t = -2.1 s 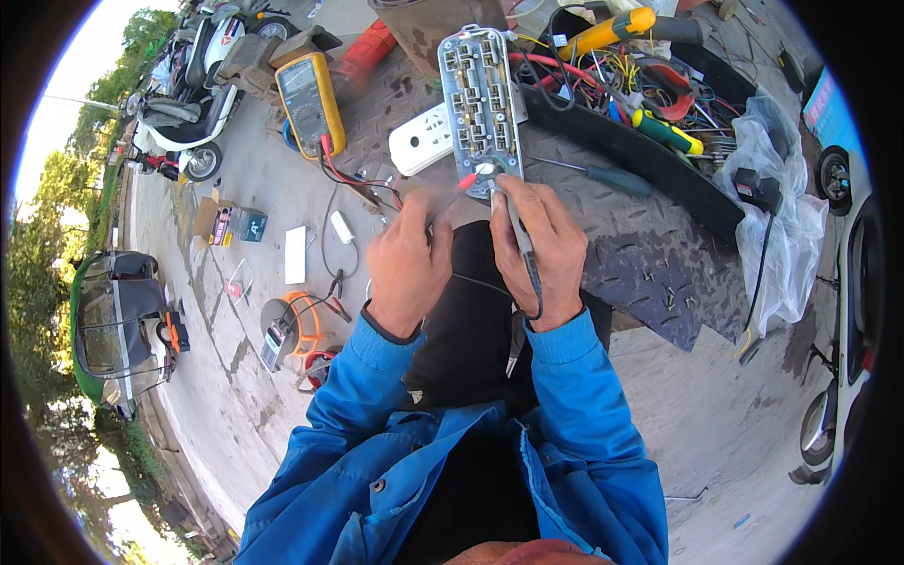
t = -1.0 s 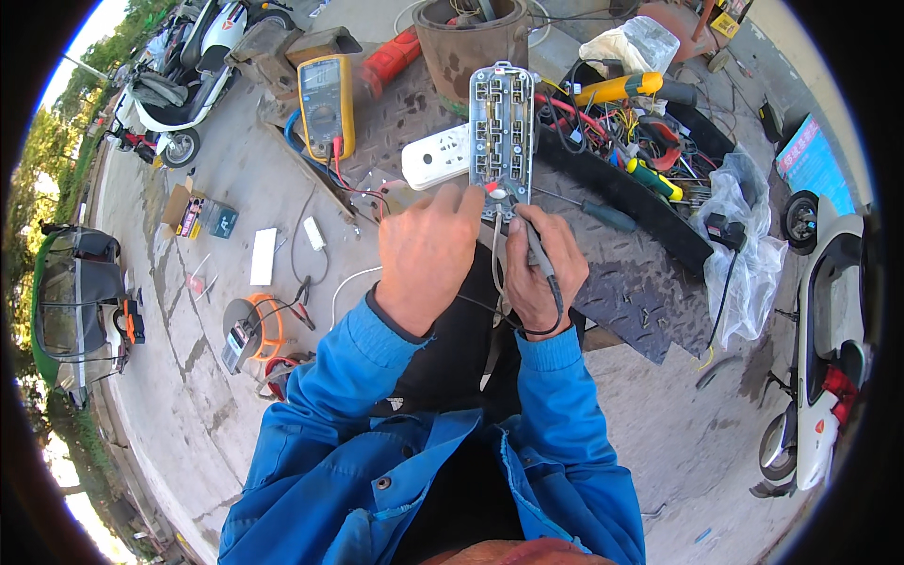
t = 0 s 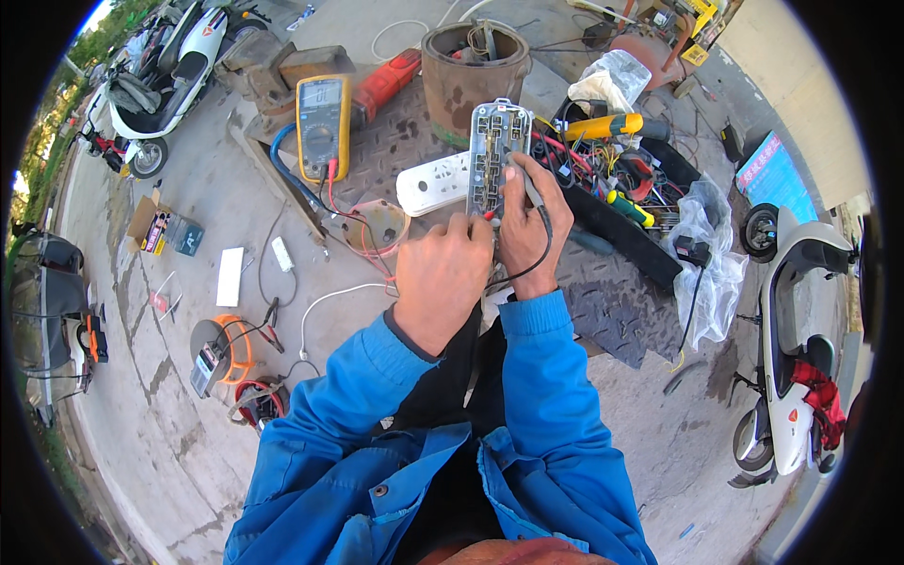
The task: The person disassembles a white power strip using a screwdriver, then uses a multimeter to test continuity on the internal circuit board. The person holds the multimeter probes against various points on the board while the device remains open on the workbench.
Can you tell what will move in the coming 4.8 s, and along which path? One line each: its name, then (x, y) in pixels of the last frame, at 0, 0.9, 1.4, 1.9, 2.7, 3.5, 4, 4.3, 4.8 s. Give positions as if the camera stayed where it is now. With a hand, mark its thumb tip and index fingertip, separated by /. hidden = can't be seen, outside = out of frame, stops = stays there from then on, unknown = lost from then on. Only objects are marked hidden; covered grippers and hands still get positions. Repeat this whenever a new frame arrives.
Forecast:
grey and black multimeter probe: (533, 192) (538, 186) (543, 187) (546, 186) (548, 186) (550, 165) (545, 166) (529, 161) (539, 155)
right hand: (511, 175)/(514, 160) (515, 171)/(516, 159) (517, 169)/(518, 159) (523, 169)/(523, 159) (524, 169)/(523, 159) (524, 146)/(526, 138) (516, 147)/(518, 138) (505, 147)/(506, 139) (511, 140)/(513, 130)

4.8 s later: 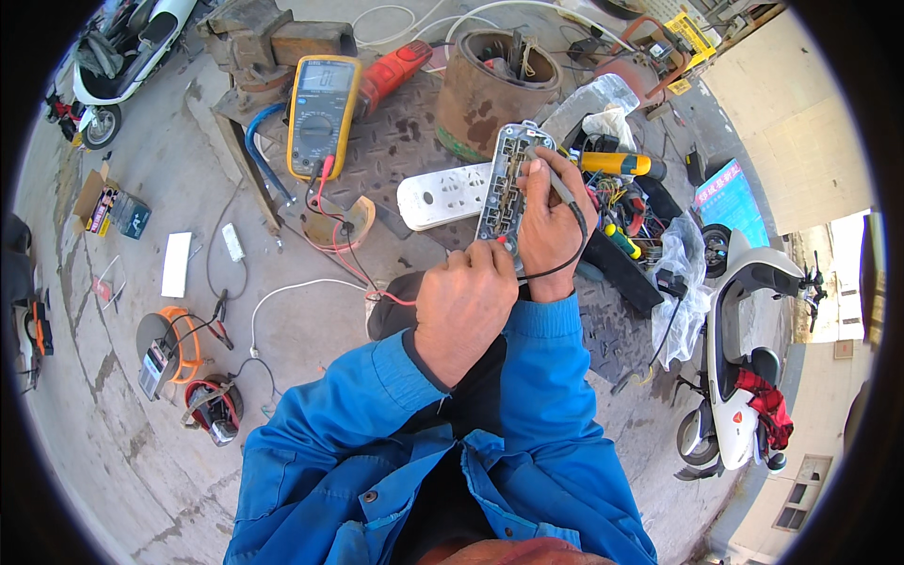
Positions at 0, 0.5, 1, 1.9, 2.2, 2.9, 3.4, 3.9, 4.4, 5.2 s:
red-tipped multimeter probe: (490, 249) (490, 248) (485, 253) (457, 184) (469, 177) (469, 164) (475, 161) (471, 155) stops
grey and black multimeter probe: (559, 186) (564, 185) (563, 223) (513, 237) (526, 235) (532, 231) (553, 222) (564, 234) (558, 241) (536, 248)
left hand: (482, 273)/(484, 249) (487, 268)/(481, 257) (470, 274)/(477, 247) (473, 193)/(467, 198) (480, 185)/(472, 175) (483, 177)/(477, 150) (490, 175)/(483, 149) (480, 166)/(480, 154) (476, 161)/(478, 154) (479, 163)/(470, 154)
right hand: (535, 167)/(536, 156) (542, 164)/(544, 155) (545, 206)/(547, 195) (509, 215)/(524, 195) (516, 214)/(531, 194) (513, 223)/(531, 199) (535, 206)/(543, 189) (545, 213)/(552, 203) (544, 219)/(547, 212) (516, 227)/(528, 219)

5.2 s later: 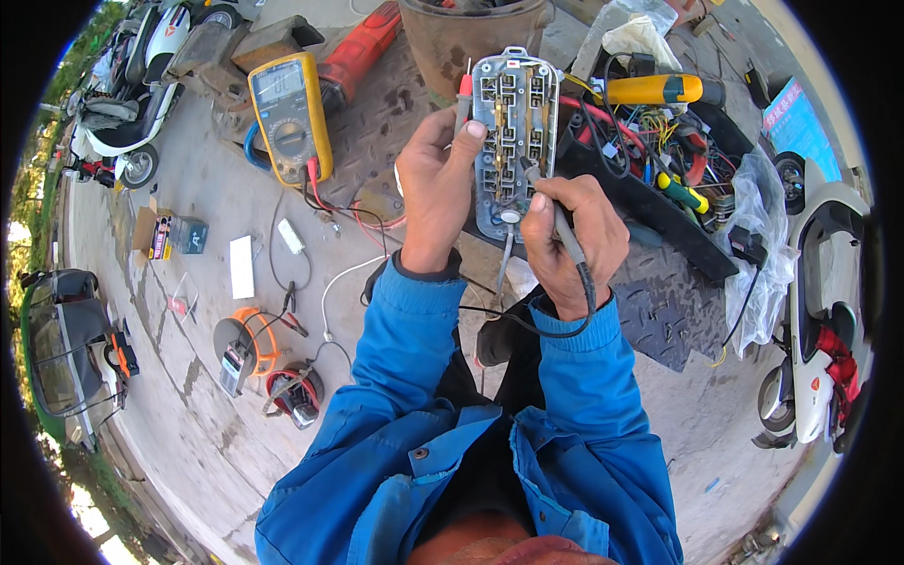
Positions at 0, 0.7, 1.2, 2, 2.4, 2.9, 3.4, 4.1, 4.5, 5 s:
red-tipped multimeter probe: (463, 109) (470, 114) (468, 227) (482, 217) (489, 216) (491, 215) stops
grey and black multimeter probe: (559, 222) (584, 211) (584, 197) (582, 181) (577, 180) (581, 187) (577, 165) (580, 144) (574, 133) (594, 120)
left hand: (476, 122)/(470, 112) (473, 122)/(464, 104) (464, 241)/(473, 216) (474, 233)/(481, 209) (477, 236)/(489, 209) (482, 234)/(485, 214) (484, 235)/(488, 207) (488, 239)/(488, 210) stops
right hand: (532, 197)/(543, 186) (554, 182)/(557, 178) (559, 172)/(559, 168) (555, 160)/(558, 158) (553, 161)/(556, 159) (554, 165)/(558, 162) (550, 144)/(551, 138) (551, 130)/(556, 119) (547, 118)/(552, 108) (555, 104)/(556, 103)

